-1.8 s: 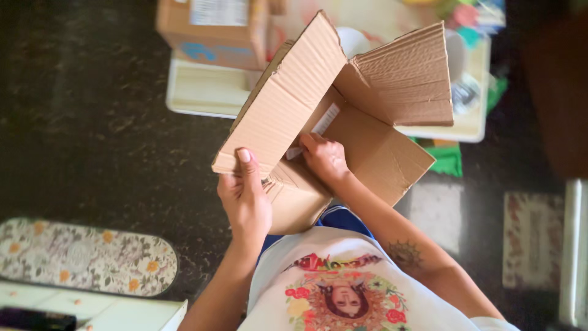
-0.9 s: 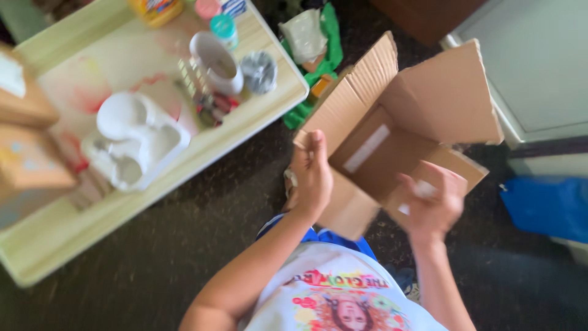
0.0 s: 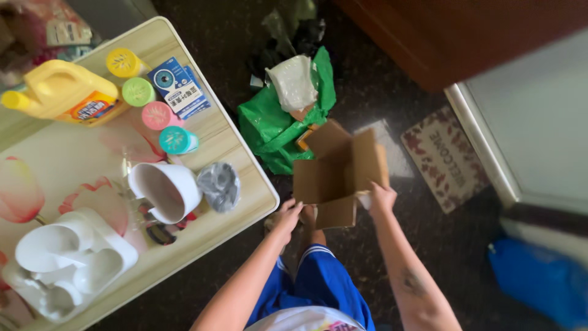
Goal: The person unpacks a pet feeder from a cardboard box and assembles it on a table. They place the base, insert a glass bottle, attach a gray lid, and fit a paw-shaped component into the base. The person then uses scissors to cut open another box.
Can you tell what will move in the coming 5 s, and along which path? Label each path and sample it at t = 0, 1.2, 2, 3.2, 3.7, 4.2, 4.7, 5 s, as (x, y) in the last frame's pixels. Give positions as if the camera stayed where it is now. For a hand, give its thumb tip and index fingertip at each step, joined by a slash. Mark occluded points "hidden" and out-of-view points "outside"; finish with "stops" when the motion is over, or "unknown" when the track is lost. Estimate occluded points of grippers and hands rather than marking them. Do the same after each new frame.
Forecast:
open cardboard box: (338, 173) (290, 136) stops
small white sticker sheet: (365, 198) (198, 257) (146, 275) (178, 244) stops
white pet feeder base: (69, 264) (69, 264) (69, 264) (114, 248) (52, 289) outside stops
white oval food container: (165, 191) (165, 191) (165, 191) (162, 201) (107, 232) outside (8, 322) outside
left hand: (300, 201)/(298, 197) (173, 284)/(174, 274) (105, 306)/(121, 296) (103, 284)/(96, 283) (53, 314)/(19, 310) outside outside/(37, 298) outside/(39, 298)
right hand: (369, 178)/(370, 174) (176, 255)/(180, 256) (126, 286)/(133, 281) (175, 219)/(195, 196) (124, 252)/(139, 224) outside outside outside

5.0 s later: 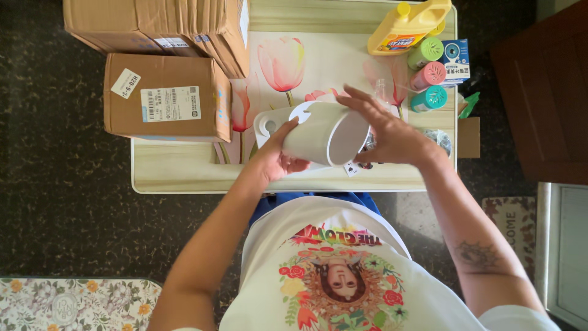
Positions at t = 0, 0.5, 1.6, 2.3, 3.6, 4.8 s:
white pet feeder base: (273, 131) (273, 131) (301, 145) (298, 148) stops
white oval food container: (326, 134) (325, 102) (310, 111) (316, 118) (313, 122) (322, 120)
clear bottle: (380, 90) (380, 90) (380, 90) (380, 90) (380, 90) (407, 92)
left hand: (293, 118)/(309, 133) (300, 101)/(305, 99) (284, 118)/(290, 124) (302, 145)/(288, 120) (299, 127)/(295, 117) (266, 156)/(256, 152)
right hand: (362, 162)/(338, 100) (344, 87)/(339, 100) (318, 134)/(298, 85) (333, 138)/(301, 98) (317, 149)/(303, 90) (398, 128)/(426, 112)

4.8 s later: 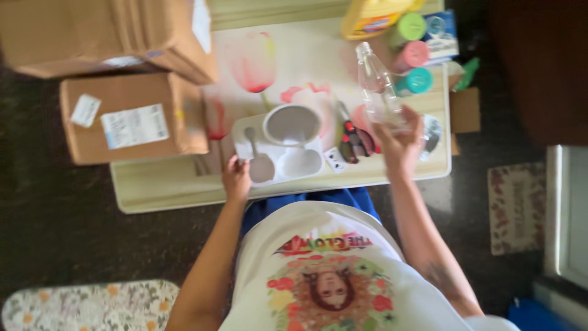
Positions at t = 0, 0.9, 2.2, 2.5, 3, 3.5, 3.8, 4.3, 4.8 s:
clear bottle: (379, 87) (219, 135) (235, 132) (234, 133) (256, 106) (280, 88) (296, 85) (276, 100) (251, 118)
left hand: (247, 161)/(237, 157) (252, 158)/(244, 151) (260, 156)/(245, 148) (259, 157)/(246, 149) (260, 158)/(246, 149) (258, 161)/(248, 151) (258, 161)/(246, 153) (244, 152)/(252, 141) (257, 159)/(236, 146)
right hand: (373, 127)/(402, 107) (232, 141)/(230, 107) (218, 131)/(249, 106) (250, 141)/(217, 120) (255, 87)/(266, 61) (300, 48)/(301, 61) (306, 48)/(295, 65) (281, 65)/(268, 59) (237, 140)/(219, 106)

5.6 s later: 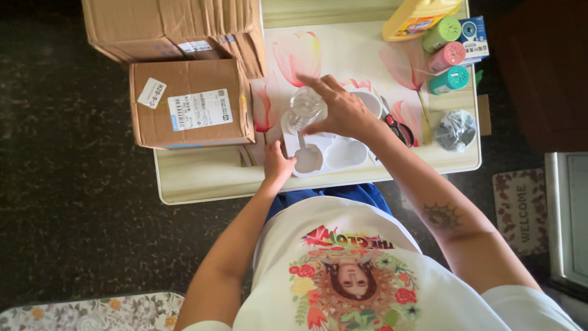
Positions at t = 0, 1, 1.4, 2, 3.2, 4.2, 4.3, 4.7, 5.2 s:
white pet feeder base: (324, 143) (325, 125) (335, 132) (340, 146) (328, 134) (324, 142) stops
white oval food container: (362, 107) (362, 107) (377, 122) (384, 119) (397, 89) (340, 113) stops
clear bottle: (305, 108) (305, 66) (301, 117) (329, 100) (300, 69) (304, 113) (300, 112) (297, 112) (296, 114)
gray lid in plastic wrap: (455, 130) (455, 130) (455, 130) (455, 130) (455, 130) (455, 130) (455, 130) (451, 126) (425, 122)
left hand: (294, 157)/(278, 142) (289, 137)/(293, 125) (285, 147)/(287, 128) (295, 159)/(298, 139) (289, 150)/(292, 134) (319, 129)/(296, 89) (315, 126)/(299, 95) (309, 127)/(287, 96) (365, 153)/(356, 149)
right hand: (305, 135)/(299, 79) (397, 95)/(387, 92) (414, 135)/(407, 117) (384, 105)/(397, 99) (396, 104)/(425, 42) (350, 138)/(345, 86) (350, 137)/(346, 84) (441, 127)/(481, 126) (423, 137)/(429, 133)

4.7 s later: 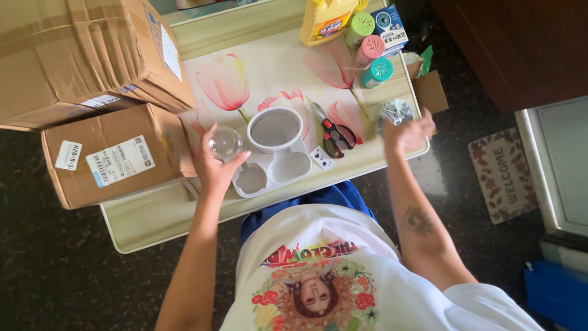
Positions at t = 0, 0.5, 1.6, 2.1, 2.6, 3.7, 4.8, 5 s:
gray lid in plastic wrap: (395, 117) (367, 118) (365, 128) (374, 118) (367, 138) (373, 138) (377, 132) (377, 138)
left hand: (247, 153)/(216, 129) (308, 166)/(304, 161) (356, 137)/(354, 121) (354, 125)/(351, 127) (349, 132)/(343, 137) (363, 143)/(351, 140) (358, 140)/(357, 120) (354, 141)/(349, 129)
right hand: (389, 118)/(425, 109) (372, 132)/(376, 127) (366, 126)/(364, 126) (366, 129)/(371, 121) (357, 135)/(361, 131) (380, 134)/(381, 129) (378, 129)/(375, 123) (377, 134)/(379, 124)

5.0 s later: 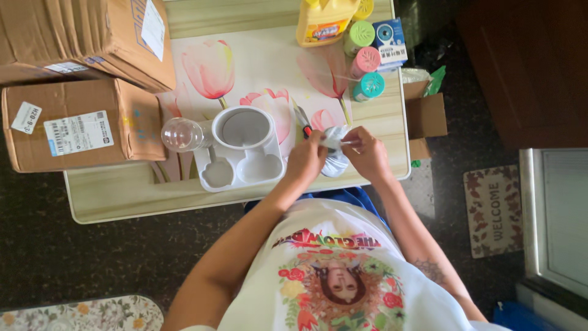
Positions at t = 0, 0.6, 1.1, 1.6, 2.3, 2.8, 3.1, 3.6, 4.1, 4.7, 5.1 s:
gray lid in plastic wrap: (334, 152) (295, 171) (300, 150) (299, 142) (298, 143) (301, 145) (301, 140) (308, 141) (315, 158) (313, 157) (313, 151)
red and black scissors: (305, 126) (309, 140) (323, 144) (333, 173) (313, 157) (317, 152) (320, 150) (324, 160) (333, 153) (365, 149) (352, 130)
left hand: (323, 148)/(321, 135) (285, 171)/(272, 161) (286, 152)/(286, 155) (297, 151)/(291, 148) (293, 156)/(294, 150) (293, 153)/(296, 147) (302, 152)/(298, 145) (304, 150)/(301, 143) (304, 159)/(310, 152) (302, 146)/(296, 141) (302, 146)/(294, 147)
right hand: (345, 145)/(349, 136) (318, 156)/(325, 150) (324, 154)/(335, 160) (332, 177)/(324, 186) (309, 161)/(310, 174) (319, 150)/(315, 167) (325, 150)/(315, 169) (324, 161)/(318, 178) (337, 153)/(329, 169) (355, 160)/(364, 163) (343, 149)/(353, 136)

